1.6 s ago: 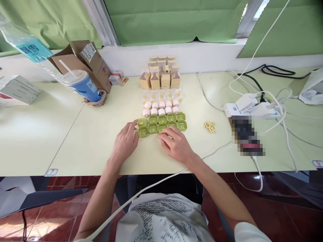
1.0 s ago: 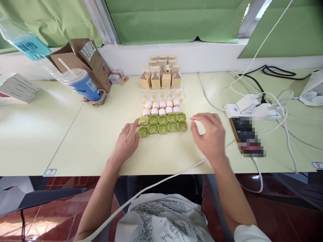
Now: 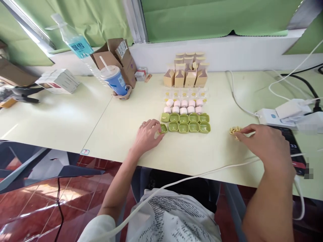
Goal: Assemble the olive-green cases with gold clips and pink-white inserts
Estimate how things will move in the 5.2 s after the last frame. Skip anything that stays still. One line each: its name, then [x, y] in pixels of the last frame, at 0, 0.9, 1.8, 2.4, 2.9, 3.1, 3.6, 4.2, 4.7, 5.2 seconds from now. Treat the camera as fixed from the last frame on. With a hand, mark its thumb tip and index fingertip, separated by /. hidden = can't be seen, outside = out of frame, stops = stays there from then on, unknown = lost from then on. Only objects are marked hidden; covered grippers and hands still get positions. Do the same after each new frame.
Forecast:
olive-green case: [164, 128] [176, 132] [178, 135] [179, 137] [178, 137] [178, 138] [178, 134] stops
left hand: [161, 132]/[159, 132] [175, 137]/[173, 124] [179, 142]/[177, 127] [180, 144]/[180, 130] [180, 147]/[176, 129] [181, 148]/[176, 130] [177, 142]/[174, 127] [177, 140]/[177, 134] [176, 139]/[177, 135] [176, 137]/[177, 132]
right hand: [237, 134]/[239, 136] [201, 134]/[198, 132] [185, 137]/[179, 142] [185, 137]/[181, 142] [185, 138]/[180, 143] [184, 139]/[179, 145] [182, 142]/[178, 135] [179, 143]/[177, 136] stops

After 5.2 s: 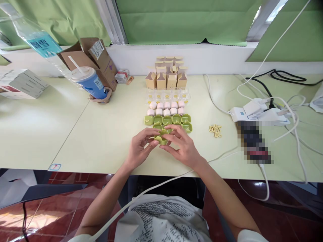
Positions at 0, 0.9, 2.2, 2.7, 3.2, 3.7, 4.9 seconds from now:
olive-green case: [163, 138] [166, 133] [164, 139] [164, 139] [181, 124] stops
small gold clip: hidden [159, 138] [154, 142] [160, 136] [166, 129] [172, 122] [172, 123]
left hand: [159, 141]/[160, 136] [160, 139]/[161, 140] [162, 143]/[163, 145] [164, 142]/[161, 147] [173, 123]/[170, 129] [174, 123]/[169, 127] [174, 126]/[171, 127]
right hand: [162, 146]/[161, 140] [162, 143]/[171, 137] [163, 145]/[161, 144] [161, 145]/[164, 147] [172, 134]/[172, 119] [171, 133]/[172, 118] [174, 134]/[177, 117]

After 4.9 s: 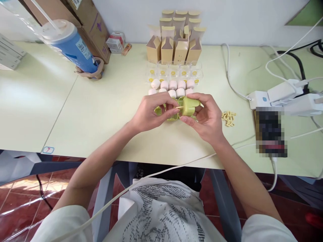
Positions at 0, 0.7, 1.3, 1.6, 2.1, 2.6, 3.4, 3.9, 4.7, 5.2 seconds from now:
olive-green case: [190, 106] [181, 112] [143, 118] [146, 116] [143, 116] [146, 120] [148, 113] stops
olive-green case: [160, 114] [160, 114] [160, 114] [160, 114] [160, 114] [160, 114] [160, 114] [160, 115] [151, 126] [151, 125]
small gold clip: [179, 108] [178, 114] [144, 118] [147, 116] [143, 115] [145, 121] [149, 113] stops
small gold clip: hidden hidden hidden hidden hidden hidden hidden hidden [233, 102] [244, 93]
left hand: [183, 112]/[177, 113] [184, 126]/[187, 110] [145, 122]/[144, 110] [148, 121]/[144, 109] [149, 122]/[145, 108] [146, 125]/[148, 117] [151, 119]/[147, 106] [162, 120]/[160, 118] [152, 131]/[151, 133] [150, 130]/[149, 130]
right hand: [182, 122]/[185, 99] [183, 121]/[183, 105] [191, 109]/[182, 120] [192, 108]/[184, 119] [193, 108]/[183, 120] [192, 108]/[183, 120] [201, 102]/[190, 115] [249, 91]/[242, 95] [233, 105]/[227, 102] [240, 94]/[235, 89]

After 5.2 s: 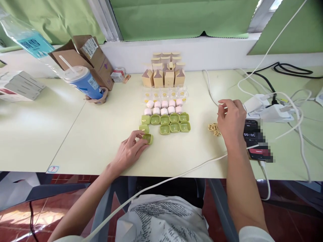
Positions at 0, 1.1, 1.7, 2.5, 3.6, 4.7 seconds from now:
olive-green case: [147, 139] [144, 98] [157, 72] [161, 83] [165, 79] [164, 84]
small gold clip: [224, 108] hidden [167, 68] [164, 87] hidden hidden
left hand: [147, 144]/[146, 144] [154, 107]/[155, 98] [165, 85]/[162, 64] [167, 92]/[171, 73] [170, 70]/[166, 80] [170, 74]/[165, 84]
right hand: [221, 108]/[216, 104] [205, 80]/[207, 75] [174, 70]/[163, 70] [167, 84]/[160, 85] [170, 90]/[162, 86] [170, 95]/[168, 93]

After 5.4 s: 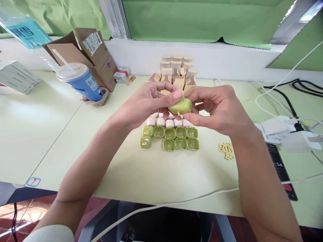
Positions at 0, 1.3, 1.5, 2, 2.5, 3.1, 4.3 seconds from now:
olive-green case: [181, 106] [188, 85] [185, 90] [177, 98] [182, 98] [181, 104] [184, 97]
small gold clip: [179, 114] [181, 87] [179, 91] [179, 95] [177, 95] [178, 100] hidden
left hand: [195, 92]/[182, 100] [187, 86]/[171, 86] [186, 92]/[173, 93] [173, 97]/[172, 100] [171, 95]/[169, 98] [180, 98]/[169, 103] [150, 126]/[147, 130]
right hand: [178, 116]/[184, 116] [182, 90]/[190, 88] [178, 96]/[188, 91] [177, 108]/[184, 87] [176, 107]/[185, 88] [173, 111]/[183, 95] [182, 89]/[186, 89]

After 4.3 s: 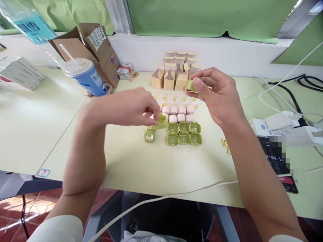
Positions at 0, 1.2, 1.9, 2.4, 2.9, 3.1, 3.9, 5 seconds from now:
olive-green case: [191, 86] [162, 127] [159, 128] [160, 128] [161, 125] [161, 125] [164, 126] [164, 126]
olive-green case: [161, 121] [149, 100] [152, 102] [153, 104] [153, 104] [153, 104] [157, 98] [168, 98]
left hand: [155, 119]/[152, 123] [151, 101]/[143, 106] [150, 104]/[146, 107] [155, 105]/[148, 109] [154, 105]/[150, 109] [156, 106]/[150, 109] [157, 99]/[151, 102] [172, 101]/[166, 103]
right hand: [187, 81]/[191, 82] [161, 132]/[157, 126] [161, 133]/[156, 124] [165, 129]/[158, 123] [164, 126]/[154, 124] [163, 128]/[151, 124] [188, 108]/[182, 106] [224, 131]/[232, 126]

